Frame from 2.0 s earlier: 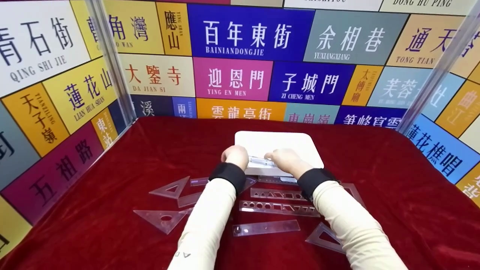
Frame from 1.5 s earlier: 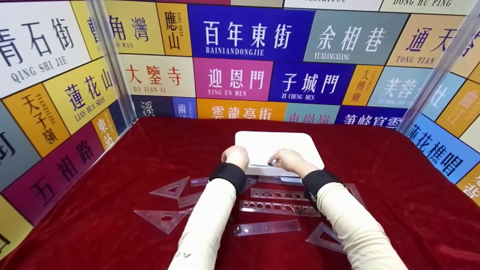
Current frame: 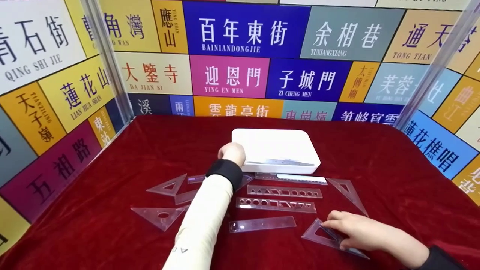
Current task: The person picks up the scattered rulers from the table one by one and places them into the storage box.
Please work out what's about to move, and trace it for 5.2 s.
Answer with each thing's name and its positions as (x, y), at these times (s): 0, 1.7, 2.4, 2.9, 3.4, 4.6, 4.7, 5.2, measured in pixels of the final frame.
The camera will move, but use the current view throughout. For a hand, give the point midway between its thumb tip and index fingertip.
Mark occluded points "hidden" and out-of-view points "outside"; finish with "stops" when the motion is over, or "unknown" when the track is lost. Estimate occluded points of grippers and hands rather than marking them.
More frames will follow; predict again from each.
clear set square: (327, 236) (323, 220) (288, 146) (279, 158) (276, 160) hidden hidden hidden
left hand: (243, 154) (242, 154) (243, 154) (244, 154) (243, 154) (210, 156) (203, 164) (193, 189)
right hand: (335, 232) (329, 205) (303, 138) (296, 154) (294, 157) (321, 149) stops

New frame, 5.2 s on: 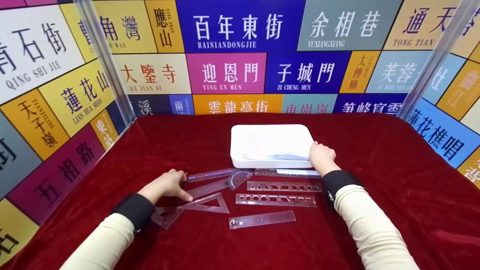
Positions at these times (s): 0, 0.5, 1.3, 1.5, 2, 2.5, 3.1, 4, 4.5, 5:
frosted clear straight ruler: (205, 189) (206, 189) (220, 149) (244, 131) (265, 149) (266, 153) hidden hidden hidden hidden
left hand: (194, 187) (192, 193) (209, 151) (231, 140) (259, 149) (259, 153) (261, 149) (251, 224) (248, 228) (248, 205)

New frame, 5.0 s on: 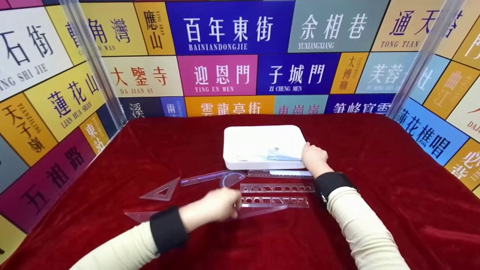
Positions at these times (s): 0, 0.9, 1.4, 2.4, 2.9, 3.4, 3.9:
clear ruler with hanging hole: (257, 211) (258, 121) (256, 132) (259, 153) stops
left hand: (241, 207) (243, 125) (243, 131) (246, 152) (239, 156) (234, 159) (240, 155)

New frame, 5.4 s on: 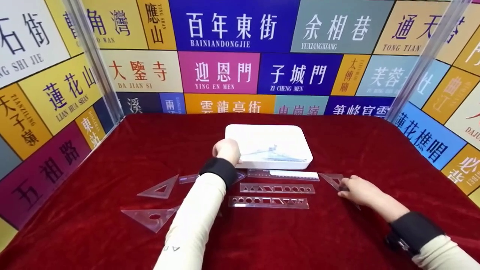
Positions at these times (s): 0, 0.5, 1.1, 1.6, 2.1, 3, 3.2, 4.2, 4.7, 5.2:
clear narrow set square: (336, 181) (339, 188) (340, 189) (342, 189) (327, 152) (266, 149) (262, 152) (269, 151) stops
right hand: (345, 188) (342, 181) (343, 182) (343, 176) (336, 149) (277, 139) (276, 147) (296, 142) (315, 173) (316, 178)

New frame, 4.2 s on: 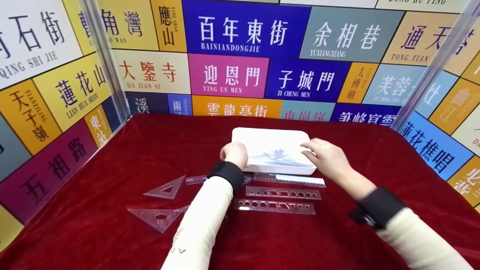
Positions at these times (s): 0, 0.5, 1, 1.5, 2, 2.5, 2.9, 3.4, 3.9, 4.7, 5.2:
clear ruler with white label: (289, 180) (289, 180) (289, 180) (289, 180) (290, 179) (296, 178) (307, 145) (281, 140) (277, 150) (276, 146) (276, 146)
right hand: (305, 147) (323, 179) (323, 184) (321, 182) (324, 181) (332, 172) (331, 145) (306, 138) (303, 148) (299, 143) (306, 179)

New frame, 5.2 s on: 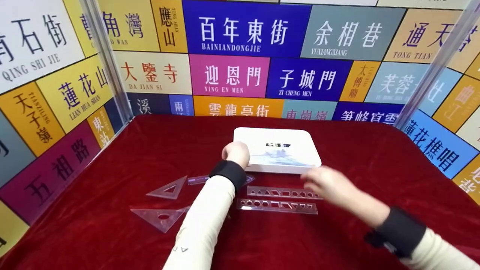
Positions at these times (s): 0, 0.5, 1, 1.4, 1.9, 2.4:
clear stencil ruler: (277, 206) (276, 206) (277, 207) (278, 207) (284, 182) (285, 141)
right hand: (308, 179) (309, 208) (312, 210) (313, 207) (325, 178) (315, 138)

